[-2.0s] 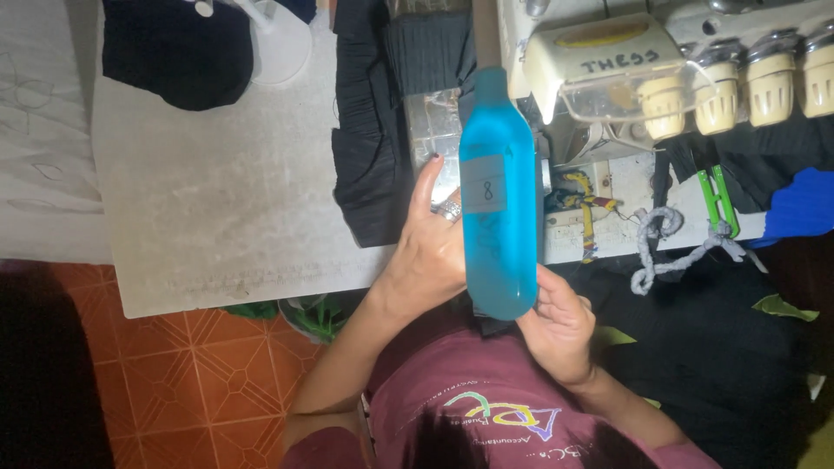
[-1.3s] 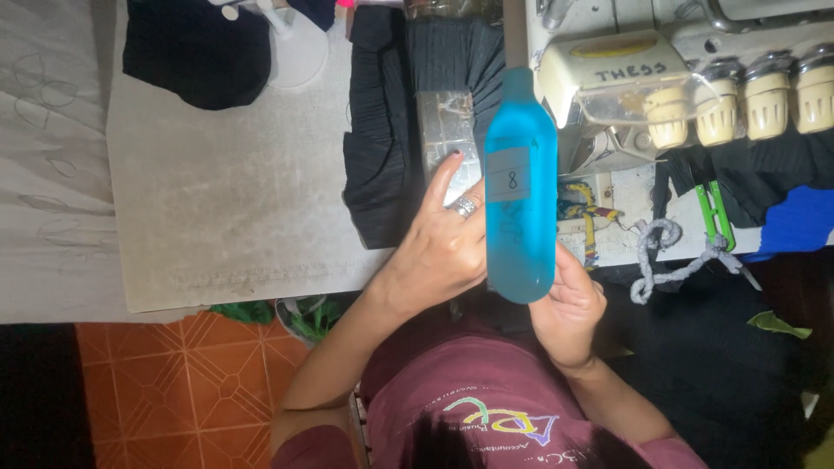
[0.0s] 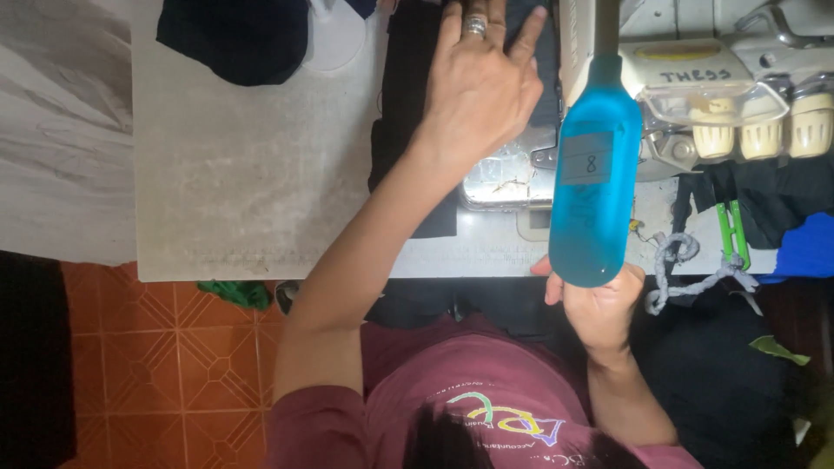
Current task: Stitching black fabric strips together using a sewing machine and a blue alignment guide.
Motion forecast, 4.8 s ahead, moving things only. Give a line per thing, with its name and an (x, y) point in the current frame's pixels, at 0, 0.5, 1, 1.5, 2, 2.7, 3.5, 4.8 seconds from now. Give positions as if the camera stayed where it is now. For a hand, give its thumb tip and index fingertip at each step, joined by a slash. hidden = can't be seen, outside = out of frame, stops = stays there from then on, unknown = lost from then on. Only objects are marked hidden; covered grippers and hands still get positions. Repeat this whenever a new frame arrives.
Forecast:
black ribbed fabric strip: (407, 91) (411, 84) (431, 133) (434, 135) (407, 113) (422, 183) (497, 341) (472, 298)
left hand: (536, 60)/(543, 6) (488, 111)/(517, 81) (570, 211)/(559, 188) (566, 208)/(561, 194) (493, 137)/(511, 74) (486, 334)/(499, 273) (493, 152)/(530, 84) (455, 243)/(446, 198)
right hand: (568, 257)/(549, 293) (568, 268)/(558, 298) (602, 212)/(596, 198) (589, 207)/(583, 184) (591, 210)/(584, 210) (517, 270)/(504, 252) (500, 403)/(523, 406) (511, 360)/(539, 370)

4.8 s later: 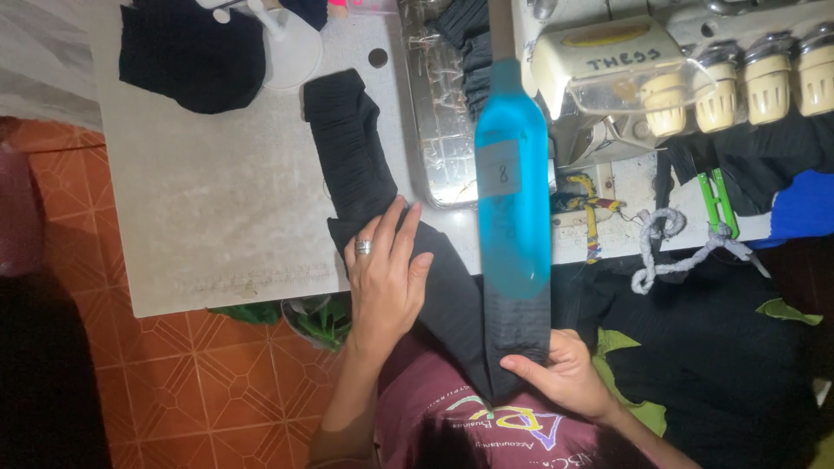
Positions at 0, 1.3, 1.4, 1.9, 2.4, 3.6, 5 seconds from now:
black ribbed fabric strip: (456, 306) (383, 249) (382, 249) (484, 266) (486, 191) (435, 86) (435, 86)
left hand: (428, 256)/(418, 209) (503, 264)/(500, 268) (510, 261)/(511, 262) (512, 210)/(509, 160) (503, 119)/(488, 55) (443, 269)/(401, 226) (363, 313)/(359, 313)
right hand: (504, 362)/(533, 370) (521, 320)/(544, 288) (521, 316)/(539, 289) (522, 298)/(532, 270) (523, 275)/(533, 267) (520, 264)/(513, 275) (660, 241)/(685, 226)

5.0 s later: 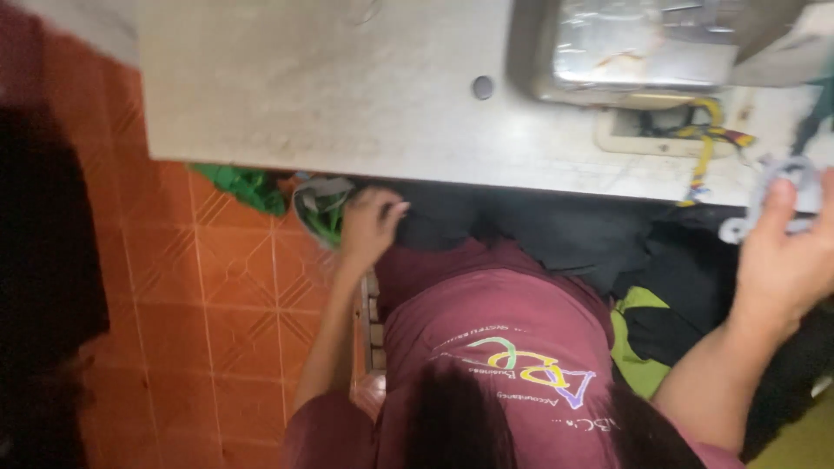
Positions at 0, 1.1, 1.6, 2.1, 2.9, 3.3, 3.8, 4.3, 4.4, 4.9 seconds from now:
black ribbed fabric strip: (450, 219) (662, 182) (675, 183) (647, 206) (596, 39) (670, 114) (677, 126) (601, 12) outside outside
green thread snips: hidden (634, 217) outside outside stops
left hand: (400, 205)/(395, 204) (615, 229)/(686, 148) (610, 139)/(672, 111) (534, 211)/(575, 195) (607, 82)/(626, 76) (594, 155)/(584, 143) (595, 146)/(579, 168) (614, 90)/(617, 114) (611, 88)/(612, 121) (600, 87)/(606, 111)
right hand: (788, 183)/(825, 171) (632, 215)/(659, 210) outside (777, 201)/(714, 191) outside/(833, 24) (621, 175)/(624, 161) (628, 211)/(618, 179) (599, 235)/(605, 233) (598, 234)/(604, 236) (608, 214)/(581, 217)

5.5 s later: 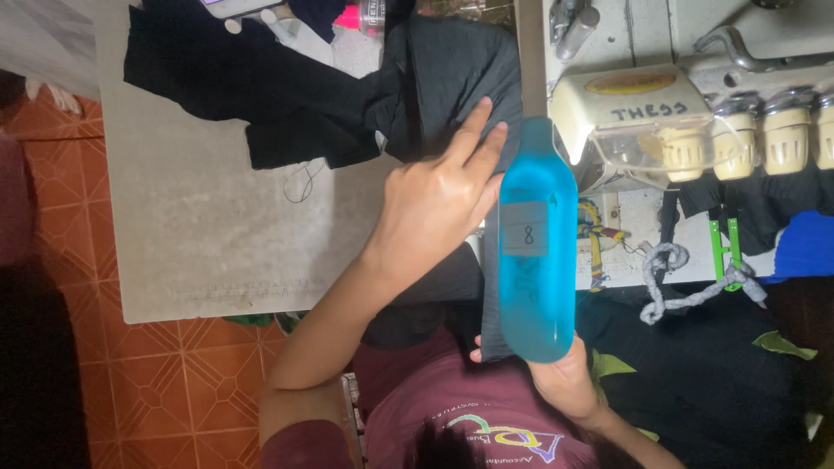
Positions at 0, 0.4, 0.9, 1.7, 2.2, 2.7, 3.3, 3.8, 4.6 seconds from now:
black ribbed fabric strip: (456, 91) (472, 119) (479, 119) (484, 104) (479, 96) (469, 85) (457, 81) (451, 50) (449, 195)
left hand: (501, 177)/(499, 130) (470, 218)/(472, 250) (480, 224)/(488, 241) (479, 234)/(479, 262) (482, 241)/(487, 252) (481, 234)/(480, 260) (517, 220)/(518, 183) (497, 163)/(506, 98) (480, 203)/(444, 197)
right hand: (528, 333)/(498, 316) (515, 339)/(524, 313) (511, 340)/(523, 325) (513, 332)/(525, 309) (518, 320)/(520, 307) (518, 304)/(541, 271) (519, 267)/(538, 230) (532, 244)/(546, 213) (557, 268)/(564, 288)

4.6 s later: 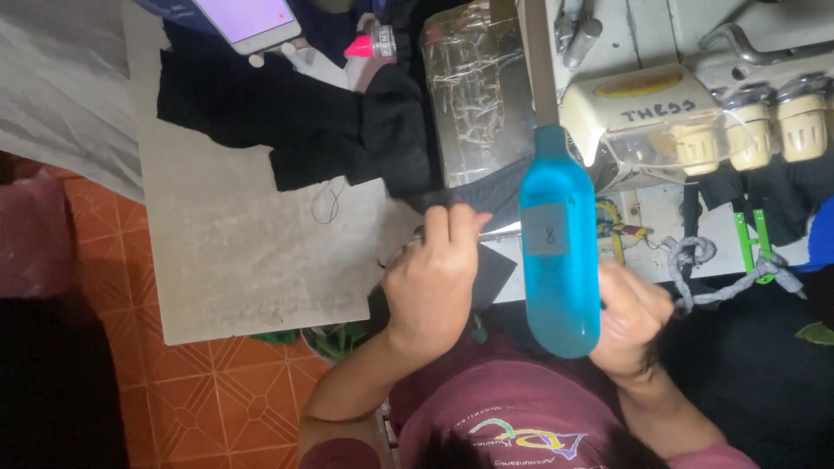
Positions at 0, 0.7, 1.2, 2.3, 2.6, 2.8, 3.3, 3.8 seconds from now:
black ribbed fabric strip: (463, 202) (453, 186) (475, 153) (416, 187) (553, 353) (547, 363) (534, 348) (531, 353)
left hand: (493, 208)/(458, 204) (482, 217)/(505, 222) (448, 182)/(444, 122) (496, 227)/(504, 219) (508, 242)/(502, 276) (511, 217)/(501, 188) (486, 229)/(507, 233) (492, 234)/(510, 240)
right hand: (573, 266)/(581, 286) (577, 230)/(571, 208) (604, 245)/(593, 228) (508, 356)/(499, 366) (536, 422)/(513, 408) (532, 431)/(507, 426) (518, 423)/(491, 420) (516, 426)/(488, 426)

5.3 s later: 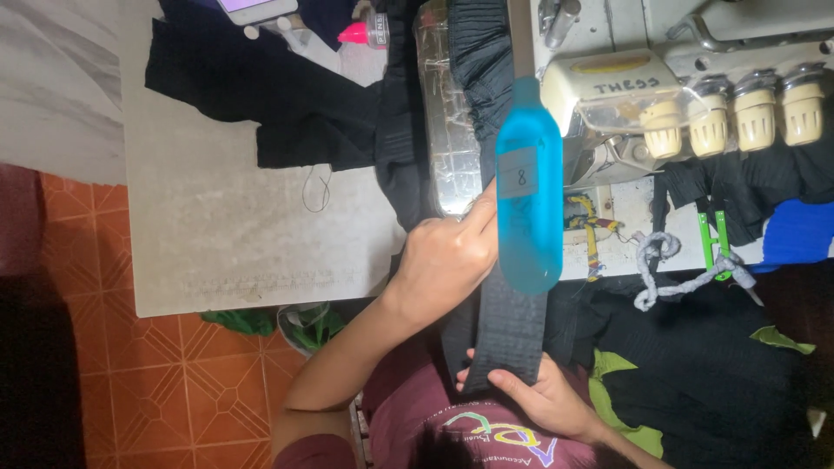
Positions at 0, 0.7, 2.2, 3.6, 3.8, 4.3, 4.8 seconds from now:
black ribbed fabric strip: (508, 319) (492, 309) (469, 81) (454, 114) stops
black ribbed fabric strip: hidden hidden hidden (611, 364) (534, 391) (505, 286) (474, 299)
left hand: (476, 212)/(478, 240) (475, 211)/(481, 228) (510, 190)/(491, 114) (527, 381)/(553, 337) (520, 381)/(544, 332) (503, 251)/(509, 233) (470, 189)/(469, 207)
right hand: (490, 372)/(468, 362) (508, 348)/(541, 307) (510, 253)/(498, 266) (626, 395)/(597, 352) (516, 424)/(493, 426) (507, 308)/(489, 276) (488, 327)/(472, 323)

